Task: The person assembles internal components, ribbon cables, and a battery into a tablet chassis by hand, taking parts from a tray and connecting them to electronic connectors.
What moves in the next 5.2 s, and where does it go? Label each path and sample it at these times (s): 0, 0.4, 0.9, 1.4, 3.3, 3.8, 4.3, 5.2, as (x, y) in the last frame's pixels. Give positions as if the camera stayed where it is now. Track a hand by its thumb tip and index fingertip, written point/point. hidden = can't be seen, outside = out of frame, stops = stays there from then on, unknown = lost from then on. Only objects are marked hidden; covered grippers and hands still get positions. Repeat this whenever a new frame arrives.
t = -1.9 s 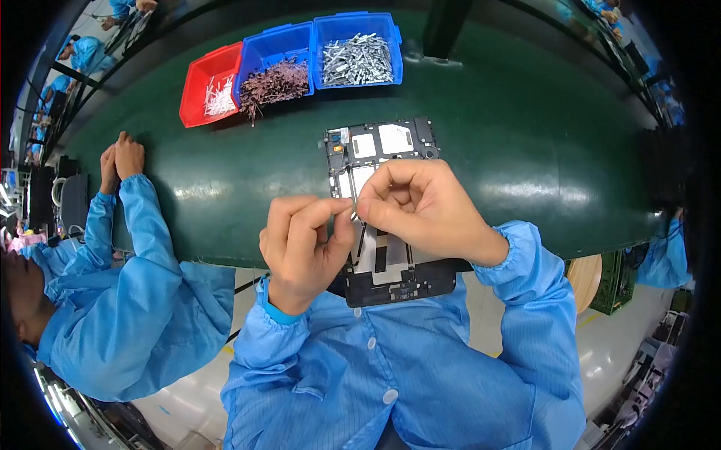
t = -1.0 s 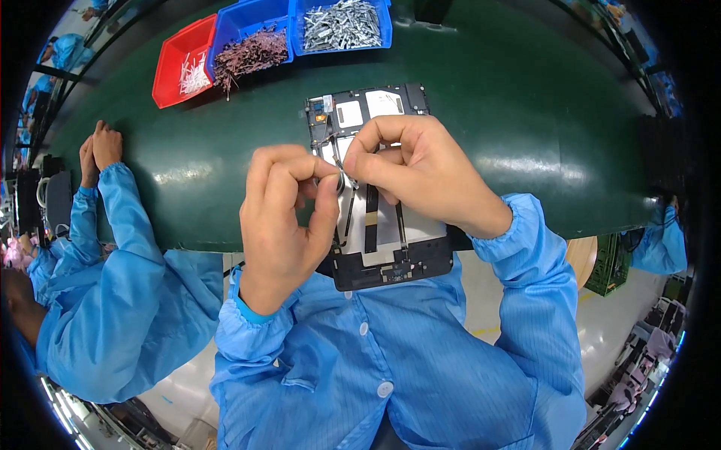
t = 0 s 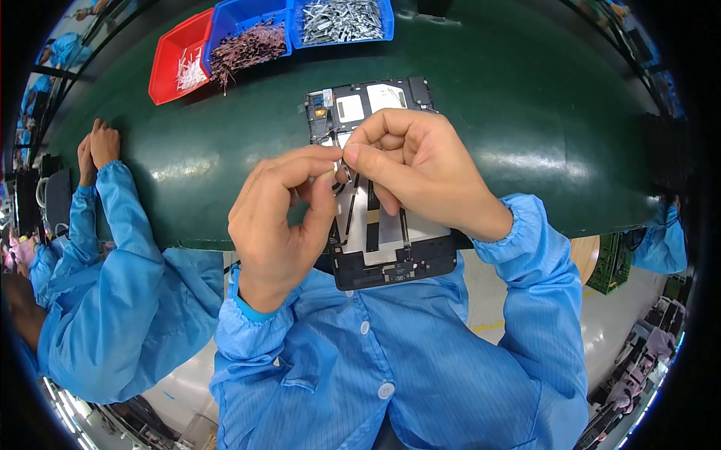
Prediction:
small silver button strip with flex cable: (341, 170) (341, 171) (343, 174) (349, 195) (362, 181) (362, 182) (361, 183) (357, 189)
left hand: (326, 172)/(324, 168) (325, 173)/(323, 165) (326, 173)/(320, 161) (346, 212)/(334, 184) (358, 203)/(353, 168) (359, 205)/(353, 170) (361, 205)/(353, 171) (359, 204)/(349, 179)
right hand: (352, 155)/(347, 159) (355, 156)/(352, 159) (359, 159)/(355, 161) (366, 157)/(365, 163) (373, 165)/(368, 172) (371, 166)/(366, 177) (370, 169)/(367, 181) unknown

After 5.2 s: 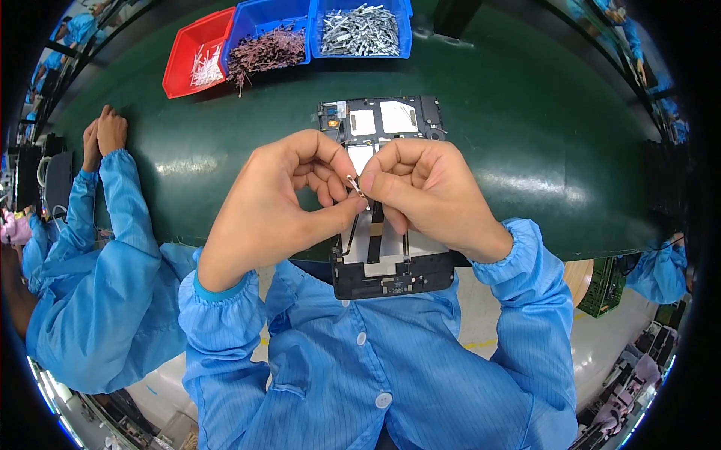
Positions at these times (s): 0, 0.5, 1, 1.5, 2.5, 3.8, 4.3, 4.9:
small silver button strip with flex cable: (357, 189) (361, 197) (372, 198) (374, 198) (377, 201) (375, 187) stops
left hand: (359, 203)/(349, 179) (362, 213)/(352, 187) (373, 213)/(362, 189) (372, 213)/(361, 185) (365, 197)/(361, 189) (359, 181)/(354, 171) (352, 183)/(349, 174) (353, 177)/(346, 169)

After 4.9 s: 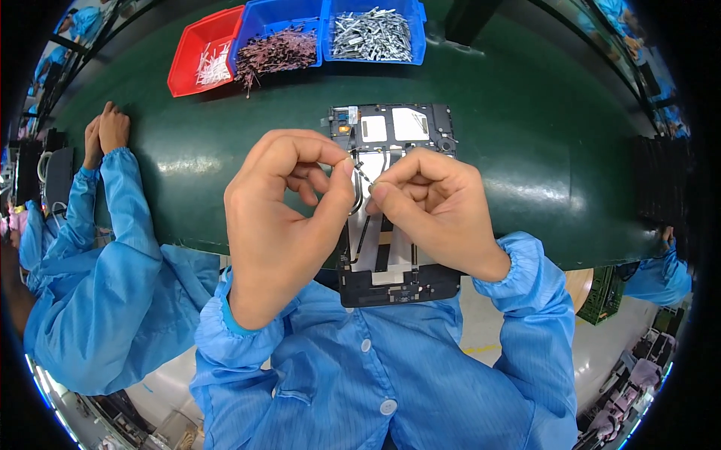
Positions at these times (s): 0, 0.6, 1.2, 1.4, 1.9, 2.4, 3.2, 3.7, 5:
small silver button strip with flex cable: (364, 175) (365, 175) (366, 179) (364, 179) (364, 175) (362, 177) (370, 176) (373, 196) (378, 182)
left hand: (343, 169)/(334, 160) (345, 169)/(337, 161) (348, 170)/(335, 159) (344, 169)/(332, 159) (338, 165)/(342, 156) (343, 161)/(343, 159) (343, 159)/(340, 159) (363, 166)/(357, 166) (371, 194)/(365, 182)
right hand: (379, 192)/(379, 194) (379, 198)/(380, 196) (380, 199)/(379, 196) (379, 200)/(378, 196) (383, 197)/(382, 197) (382, 199)/(381, 199) (385, 177)/(378, 174) (382, 186)/(377, 187) (393, 175)/(388, 172)

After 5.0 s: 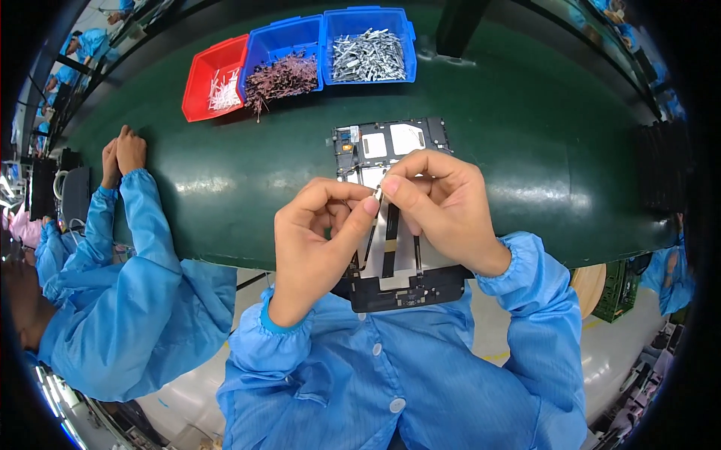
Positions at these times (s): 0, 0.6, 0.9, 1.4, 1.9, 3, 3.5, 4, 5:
open tablet chassis on black foam pad: (400, 216) (400, 216) (400, 216) (403, 223) (301, 119) (319, 135) (330, 140) (337, 142) (336, 137)
small silver button strip with flex cable: (379, 195) (377, 193) (389, 192) (432, 176) (472, 155) (384, 232) (395, 238) (395, 234) (391, 226)
left hand: (373, 206)/(367, 196) (369, 190)/(363, 176) (331, 177)/(321, 163) (377, 209)/(377, 202) (332, 192)/(324, 184) (359, 192)/(351, 184) (362, 197)/(355, 188) (369, 197)/(358, 185) (363, 192)/(356, 176)
right hand: (390, 187)/(386, 185) (380, 208)/(384, 203) (398, 186)/(403, 186) (442, 179)/(442, 180) (488, 148)/(479, 153) (401, 232)/(407, 231) (405, 233)/(421, 235) (404, 222)/(412, 219) (402, 232)/(396, 179)

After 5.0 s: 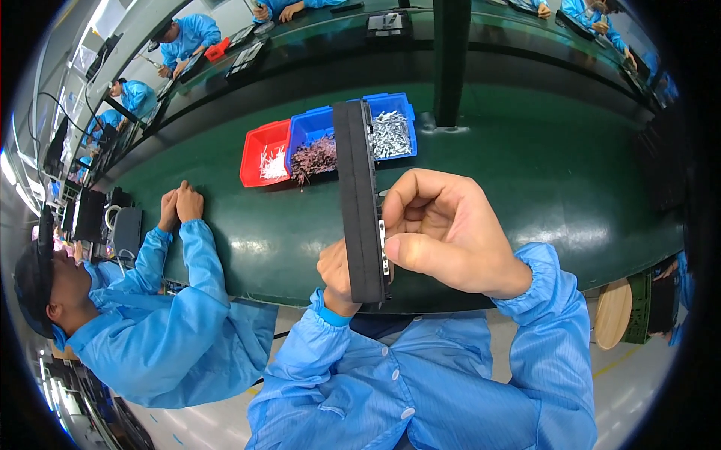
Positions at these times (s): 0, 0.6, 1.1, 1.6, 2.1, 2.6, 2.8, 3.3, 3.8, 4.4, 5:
left hand: (384, 245)/(377, 232) (385, 246)/(378, 230) (386, 250)/(369, 219) (376, 246)/(374, 226) (388, 247)/(375, 223) (378, 241)/(368, 221) (387, 247)/(376, 225) (389, 247)/(380, 228) stops
right hand: (388, 249)/(386, 222) (393, 255)/(385, 219) (390, 247)/(389, 216) (394, 252)/(390, 213) (399, 253)/(393, 210) (398, 244)/(392, 206) (396, 248)/(392, 204) (399, 246)/(391, 205) (394, 264)/(387, 204) (401, 259)/(388, 204) (395, 228)/(389, 190)

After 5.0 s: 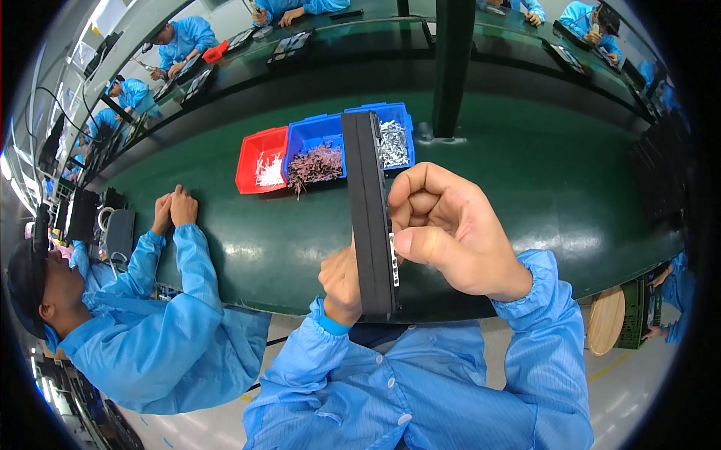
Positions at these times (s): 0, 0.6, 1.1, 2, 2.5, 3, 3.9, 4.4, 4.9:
open tablet chassis on black foam pad: (371, 214) (379, 215) (378, 220) (370, 220) (367, 220) (277, 225) (252, 250) stops
left hand: (390, 258)/(381, 240) (391, 252)/(381, 233) (389, 252)/(365, 217) (387, 257)/(378, 234) (384, 265)/(378, 245) (249, 242)/(253, 223) (224, 269)/(209, 253) (204, 269)/(190, 277) (352, 252)/(361, 245)
right hand: (396, 241)/(390, 202) (402, 231)/(396, 204) (403, 237)/(395, 205) (399, 264)/(385, 204) (393, 260)/(383, 184) (458, 171)/(456, 181) (434, 177)/(435, 184) (438, 177)/(441, 183) (463, 166)/(461, 174)

